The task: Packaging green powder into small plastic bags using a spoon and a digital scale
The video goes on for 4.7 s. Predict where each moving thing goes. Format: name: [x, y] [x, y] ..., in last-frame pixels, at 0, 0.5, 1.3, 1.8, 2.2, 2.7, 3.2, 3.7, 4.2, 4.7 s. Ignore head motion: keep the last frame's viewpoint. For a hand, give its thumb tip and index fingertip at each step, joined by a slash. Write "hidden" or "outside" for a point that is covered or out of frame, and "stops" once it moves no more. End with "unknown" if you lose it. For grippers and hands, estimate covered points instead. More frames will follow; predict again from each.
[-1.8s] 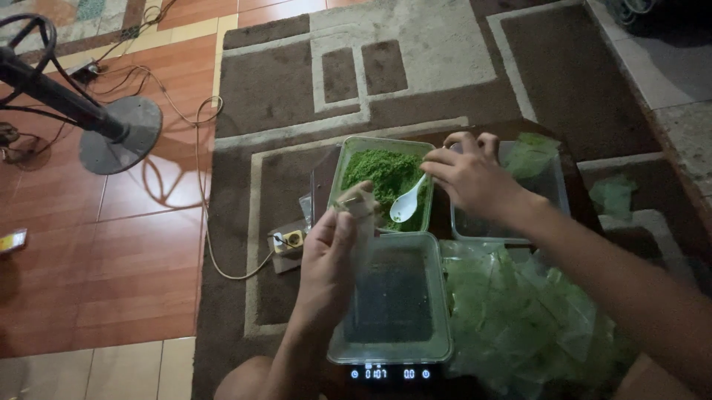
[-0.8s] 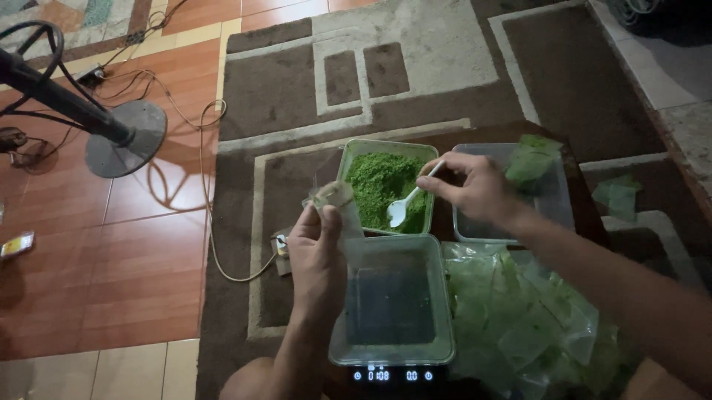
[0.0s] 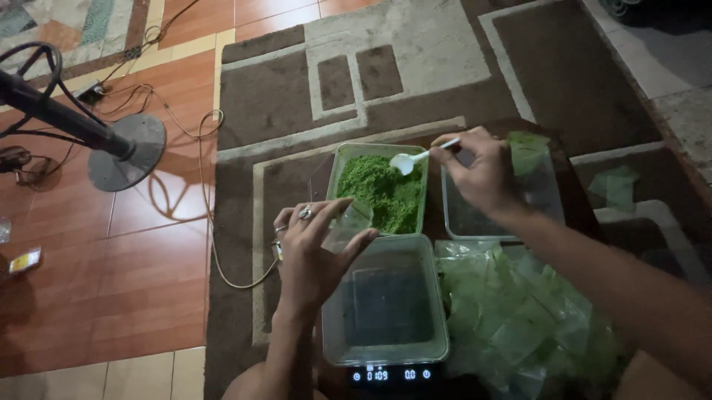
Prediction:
white plastic spoon: [421, 156] [420, 180] [433, 171] [422, 178] [413, 200] [430, 181] [422, 196] [434, 182] [444, 161] [419, 191]
small clear plastic bag: [349, 224] [356, 222] [358, 219] [368, 217] [365, 220] [307, 211] [342, 209] [345, 210] [365, 217] [373, 224]
left hand: [377, 235]/[351, 199] [381, 237]/[356, 200] [382, 235]/[358, 199] [392, 235]/[370, 199] [395, 230]/[375, 196] [284, 212]/[303, 178] [363, 230]/[335, 185] [374, 230]/[342, 186] [389, 233]/[365, 195] [397, 238]/[378, 198]
right hand: [434, 151]/[437, 150] [432, 168]/[432, 167] [451, 152]/[447, 155] [442, 154]/[439, 157] [432, 195]/[421, 197] [447, 170]/[446, 165] [431, 186]/[431, 183] [444, 162]/[442, 162] [475, 131]/[470, 137] [438, 181]/[429, 180]

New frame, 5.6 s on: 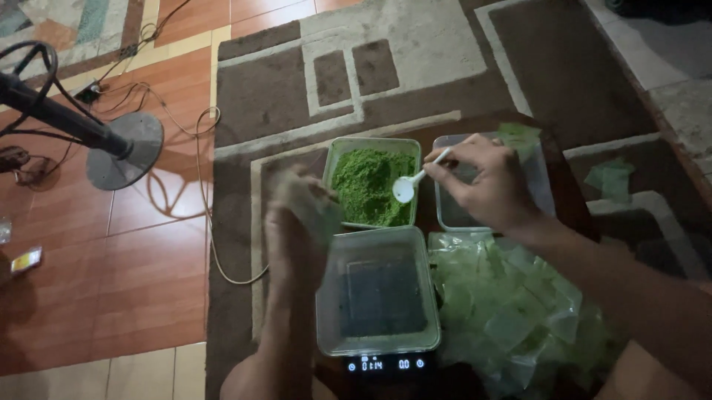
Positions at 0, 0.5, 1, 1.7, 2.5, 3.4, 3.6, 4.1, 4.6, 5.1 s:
white plastic spoon: [419, 176] [408, 186] [406, 188] [427, 157] [399, 203] [423, 149] [419, 161] [416, 173] [417, 175] [425, 161]
small clear plastic bag: [311, 207] [323, 212] [333, 200] [351, 202] [362, 215] [326, 209] [325, 204] [331, 208] [321, 211] [337, 203]
left hand: [302, 194]/[310, 174] [331, 218]/[319, 179] [351, 213]/[329, 174] [370, 219]/[345, 179] [385, 226]/[367, 185] [323, 210]/[316, 174] [337, 211]/[319, 177] [345, 215]/[325, 179] [306, 210]/[312, 175] [359, 222]/[336, 183]
right hand: [425, 168]/[427, 160] [418, 178]/[419, 171] [413, 181]/[413, 176] [453, 134]/[448, 135] [415, 206]/[409, 206] [448, 137]/[448, 129] [436, 152]/[435, 146] [425, 163]/[425, 158] [430, 163]/[428, 159] [448, 137]/[444, 140]

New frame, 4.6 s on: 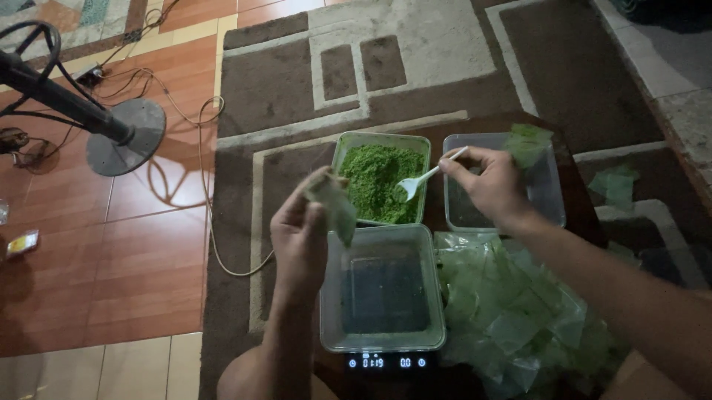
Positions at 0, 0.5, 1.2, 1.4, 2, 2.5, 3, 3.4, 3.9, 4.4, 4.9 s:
white plastic spoon: [428, 174] [438, 161] [421, 198] [423, 201] [432, 158] [428, 172] [424, 178] [421, 185] [433, 175] [437, 156] [418, 183]
small clear plastic bag: [334, 207] [348, 199] [382, 218] [382, 217] [323, 189] [304, 217] [344, 205] [348, 203] [353, 204] [358, 207] [373, 214]
left hand: [319, 204]/[325, 170] [370, 220]/[348, 179] [401, 234]/[388, 194] [401, 230]/[385, 190] [330, 193]/[310, 161] [270, 222]/[304, 181] [352, 221]/[336, 172] [364, 220]/[344, 175] [374, 225]/[351, 180] [379, 225]/[357, 181] [396, 227]/[377, 185]
right hand: [443, 163]/[441, 159] [463, 138]/[459, 141] [435, 193]/[427, 196] [435, 204]/[432, 206] [446, 149]/[448, 139] [441, 163]/[442, 159] [441, 166]/[439, 163] [434, 176]/[431, 172] [449, 159]/[448, 161] [467, 133]/[463, 137] [428, 175]/[426, 169]

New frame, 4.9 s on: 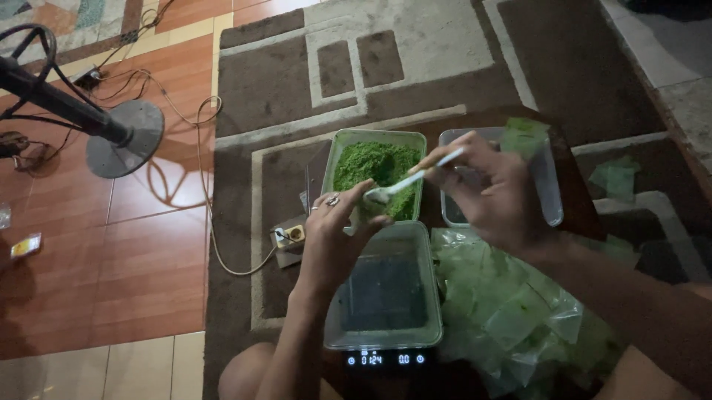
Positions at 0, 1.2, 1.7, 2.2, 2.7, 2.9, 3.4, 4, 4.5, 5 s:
small clear plastic bag: [368, 211] [356, 217] [385, 227] [388, 256] [388, 254] [390, 254] [393, 250] [393, 250] [397, 256] [512, 158]
left hand: [392, 224]/[372, 182] [337, 207]/[356, 172] [369, 223]/[384, 182] [289, 202]/[319, 163] [318, 191]/[316, 184] [320, 191]/[318, 187] [324, 190]/[314, 181] [317, 190]/[311, 183] [318, 189]/[311, 184] [319, 189]/[320, 189]
right hand: [421, 171]/[419, 165] [423, 171]/[423, 154] [391, 231]/[398, 220] [389, 264]/[400, 261] [393, 253]/[396, 251] [394, 255]/[398, 252] [400, 236]/[403, 219] [400, 239]/[400, 214] [402, 257]/[407, 249] [530, 171]/[533, 167]

